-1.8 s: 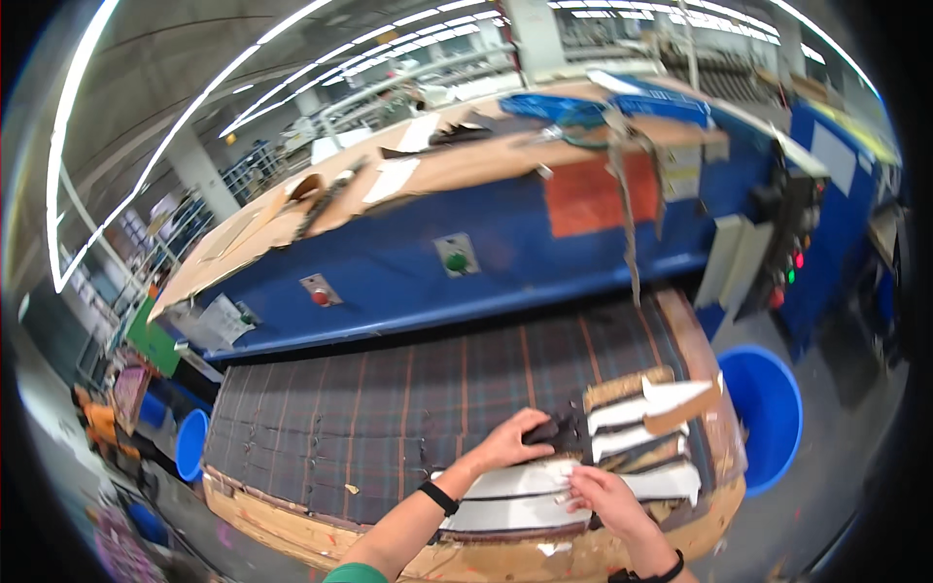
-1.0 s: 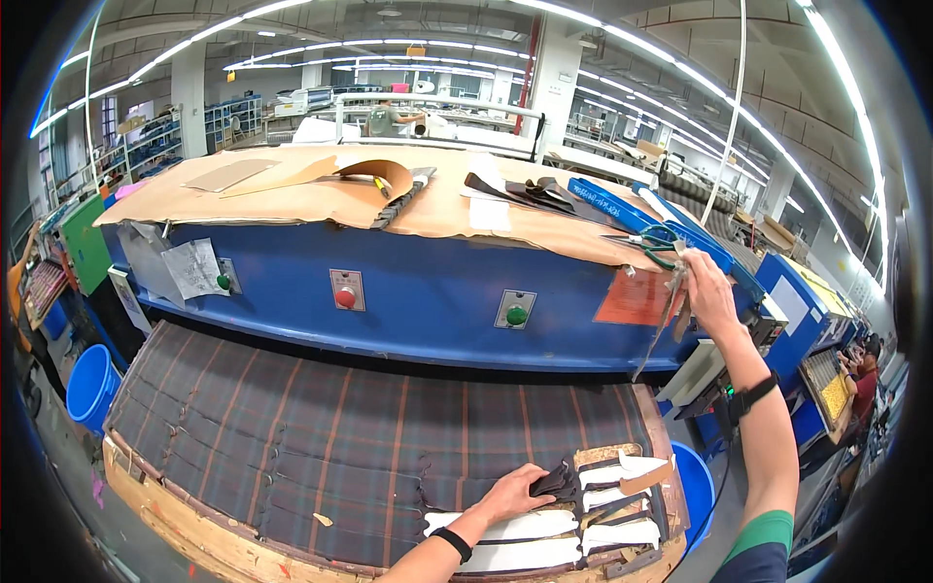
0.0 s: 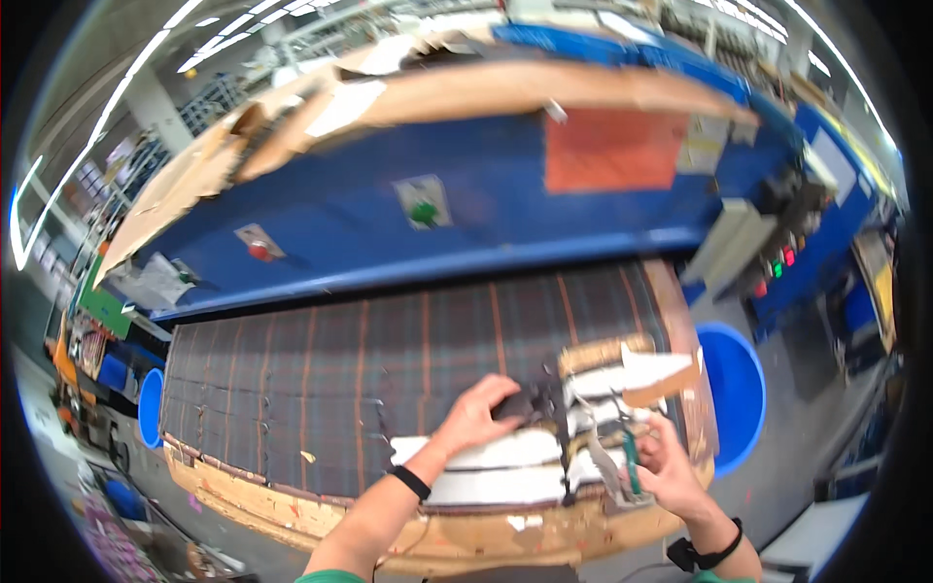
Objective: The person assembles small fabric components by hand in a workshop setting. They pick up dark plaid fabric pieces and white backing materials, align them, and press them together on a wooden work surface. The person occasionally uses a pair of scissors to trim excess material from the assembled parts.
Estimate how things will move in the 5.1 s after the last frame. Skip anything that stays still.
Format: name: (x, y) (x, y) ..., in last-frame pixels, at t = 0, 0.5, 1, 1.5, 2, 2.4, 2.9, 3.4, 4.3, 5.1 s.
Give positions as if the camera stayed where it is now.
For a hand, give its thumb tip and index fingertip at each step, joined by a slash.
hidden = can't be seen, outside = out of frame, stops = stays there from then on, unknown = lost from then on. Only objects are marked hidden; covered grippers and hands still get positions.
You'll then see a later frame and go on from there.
green-handled scissors with grey cloth strip: (630, 455) (565, 465) (559, 453) (557, 470) stops
stack of dark plaid fabric pieces: (519, 404) (504, 405) (503, 407) (485, 399) (434, 416) (437, 447) (431, 446) (402, 382) (492, 368) (478, 358)
left hand: (515, 419)/(515, 391) (501, 422)/(503, 390) (498, 423)/(501, 391) (493, 406)/(493, 388) (435, 416)/(445, 402) (454, 448)/(466, 419) (442, 444)/(460, 414) (419, 384)/(415, 350) (504, 385)/(502, 349) (500, 367)/(493, 349)
right hand: (624, 468)/(638, 420) (569, 464)/(553, 483) (554, 449)/(533, 458) (557, 488)/(573, 457) (484, 431)/(497, 413) (457, 436)/(478, 438) (472, 447)/(484, 418) (519, 417)/(501, 409) (514, 395)/(513, 388) (505, 389)/(504, 385)

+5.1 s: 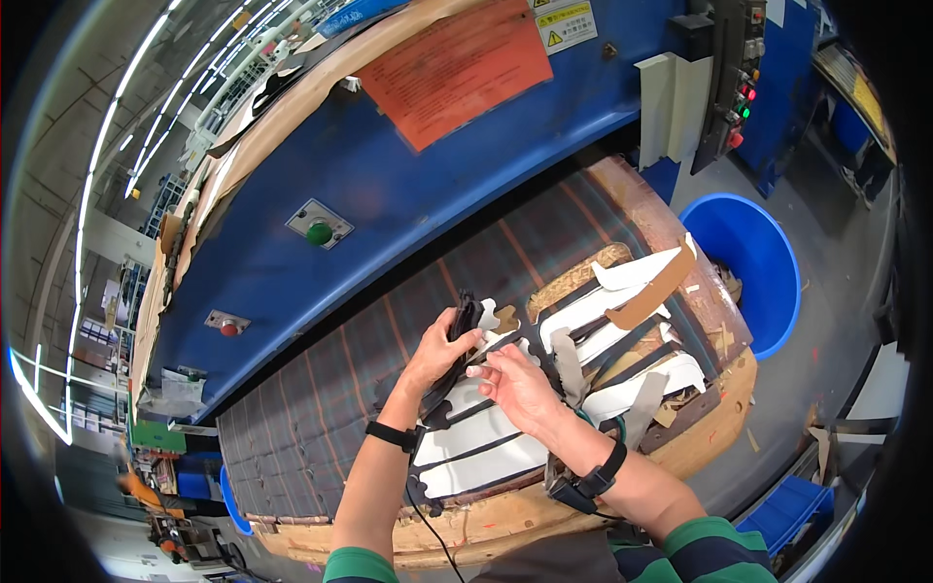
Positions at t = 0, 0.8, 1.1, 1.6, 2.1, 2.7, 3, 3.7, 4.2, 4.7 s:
stack of dark plaid fabric pieces: (459, 332) (342, 412) (350, 448) (356, 476) (251, 525) (393, 481) (404, 481) (386, 475) (353, 490) (363, 490)
left hand: (481, 334)/(474, 317) (311, 407)/(344, 355) (350, 471)/(332, 386) (353, 486)/(343, 431) (255, 521)/(244, 494) (400, 490)/(391, 465) (405, 488)/(400, 466) (396, 483)/(397, 464) (371, 504)/(379, 481) (379, 503)/(390, 484)
right hand: (491, 355)/(489, 351) (400, 423)/(403, 389) (400, 441)/(410, 436) (393, 482)/(404, 474) (403, 490)/(407, 478) (435, 517)/(433, 508) (423, 512)/(421, 507) (417, 505)/(416, 506) (375, 485)/(387, 483) (385, 490)/(394, 487)

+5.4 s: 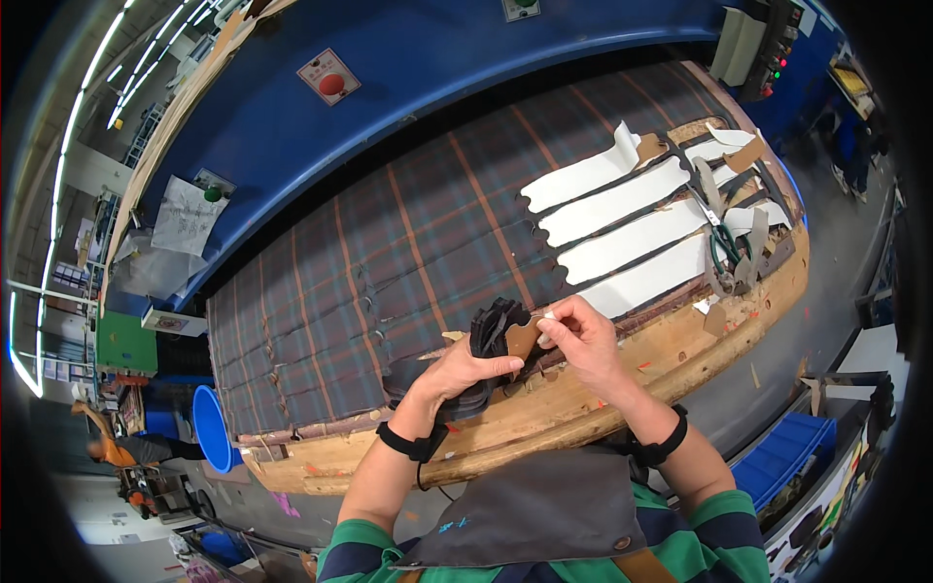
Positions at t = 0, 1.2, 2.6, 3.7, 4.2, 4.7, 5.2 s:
stack of dark plaid fabric pieces: (491, 341) (524, 348) (389, 339) (508, 273) stops
left hand: (521, 362)/(520, 332) (542, 373)/(540, 327) (379, 322)/(387, 255) (522, 298)/(510, 259) (524, 301)/(514, 259) (523, 298)/(514, 259) (516, 297)/(511, 258)
right hand: (542, 322)/(547, 323) (551, 343)/(566, 350) (451, 343)/(458, 343) (534, 299)/(533, 307) (541, 306)/(529, 312) (722, 273)/(730, 261) (618, 286)/(619, 273)

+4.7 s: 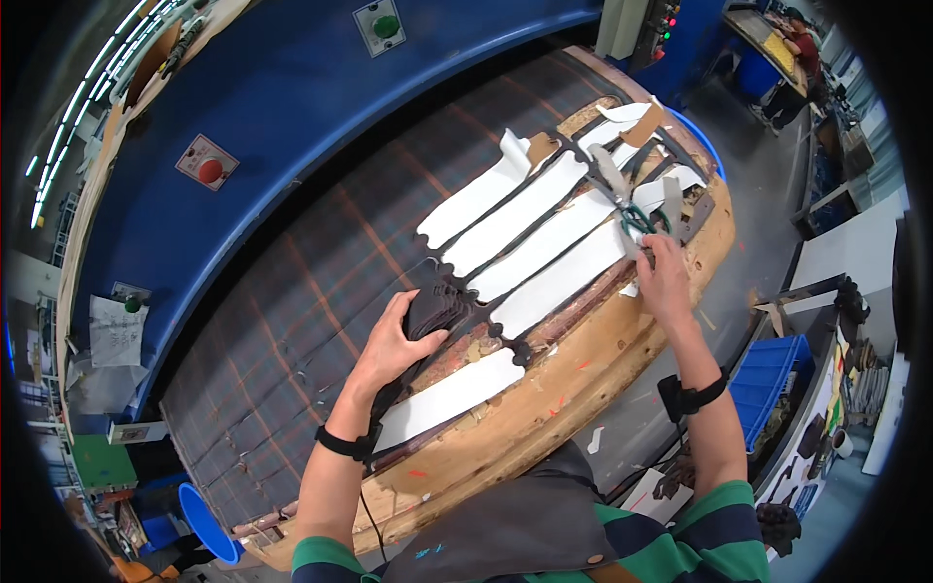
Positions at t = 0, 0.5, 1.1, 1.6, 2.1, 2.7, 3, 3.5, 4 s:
green-handled scissors with grey cloth strip: (628, 213) (628, 213) (640, 233) (637, 236) (646, 270) (638, 268) stops
left hand: (445, 336)/(428, 299) (438, 337)/(424, 298) (435, 332)/(424, 297) (434, 325)/(427, 296) (434, 323)/(427, 296) (430, 322)/(425, 297) (435, 326)/(426, 298) (427, 326)/(418, 300) (441, 327)/(434, 304)
right hand: (642, 253)/(648, 240) (535, 302)/(533, 289) (639, 239)/(648, 226) (641, 249)/(647, 228) (649, 285)/(658, 261) (456, 325)/(459, 309) (453, 313)/(468, 308) (450, 300)/(465, 304) (491, 281)/(499, 277)

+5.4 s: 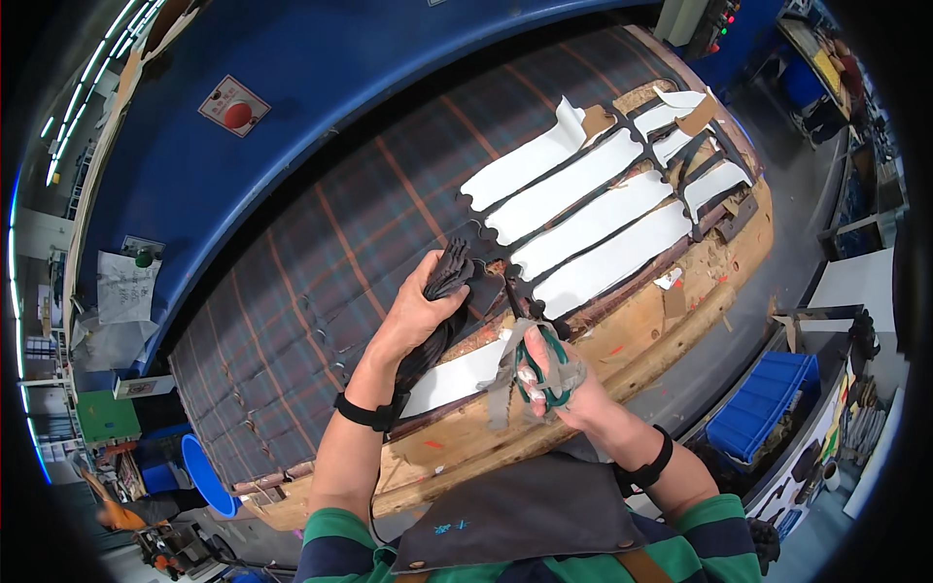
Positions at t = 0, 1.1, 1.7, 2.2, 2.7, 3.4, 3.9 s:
green-handled scissors with grey cloth strip: (539, 347) (575, 359) stops
stack of dark plaid fabric pieces: (445, 289) (372, 319) (360, 357) (437, 315) (427, 307) (277, 414) (316, 397)
left hand: (468, 290)/(462, 268) (401, 303)/(386, 283) (373, 339)/(348, 312) (466, 316)/(431, 286) (443, 304)/(417, 280) (266, 406)/(230, 350) (289, 376)/(275, 310)
right hand: (530, 337)/(516, 347) (482, 323)/(484, 305) (471, 298)/(478, 300) (472, 294)/(477, 298) (476, 296)/(484, 300) (464, 306)/(456, 259) (388, 419)/(349, 333)

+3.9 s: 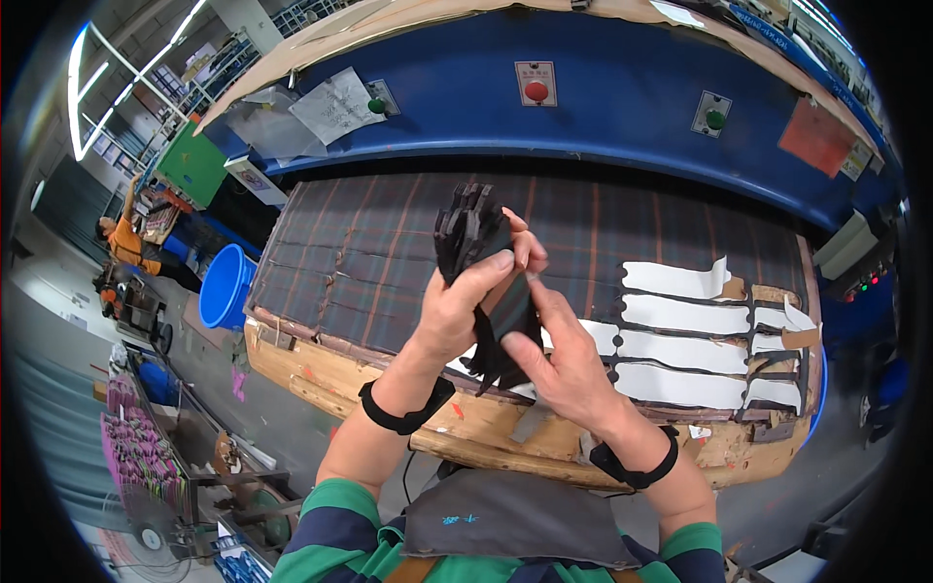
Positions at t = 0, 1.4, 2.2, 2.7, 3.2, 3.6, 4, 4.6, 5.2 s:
stack of dark plaid fabric pieces: (488, 289) (711, 379) (706, 382) (705, 380) (700, 379) (704, 378) (708, 380) (688, 376) (705, 373)
dark plaid fabric piece: (571, 299) (571, 299) (571, 299) (571, 299) (571, 299) (571, 299) (571, 299) (571, 299) (539, 291)
left hand: (505, 259)/(519, 222) (656, 396)/(678, 351) (529, 385)/(522, 351) (627, 413)/(634, 386) (627, 415)/(636, 388) (628, 415)/(637, 388) (633, 411)/(642, 364) (646, 398)/(662, 368) (598, 304)/(604, 282)
right hand: (505, 344)/(528, 276) (762, 381)/(769, 374) (626, 446)/(627, 433) (668, 395)/(677, 370) (666, 388)/(673, 365) (654, 388)/(657, 369) (653, 403)/(656, 369) (701, 403)/(707, 366) (613, 345)/(617, 328)

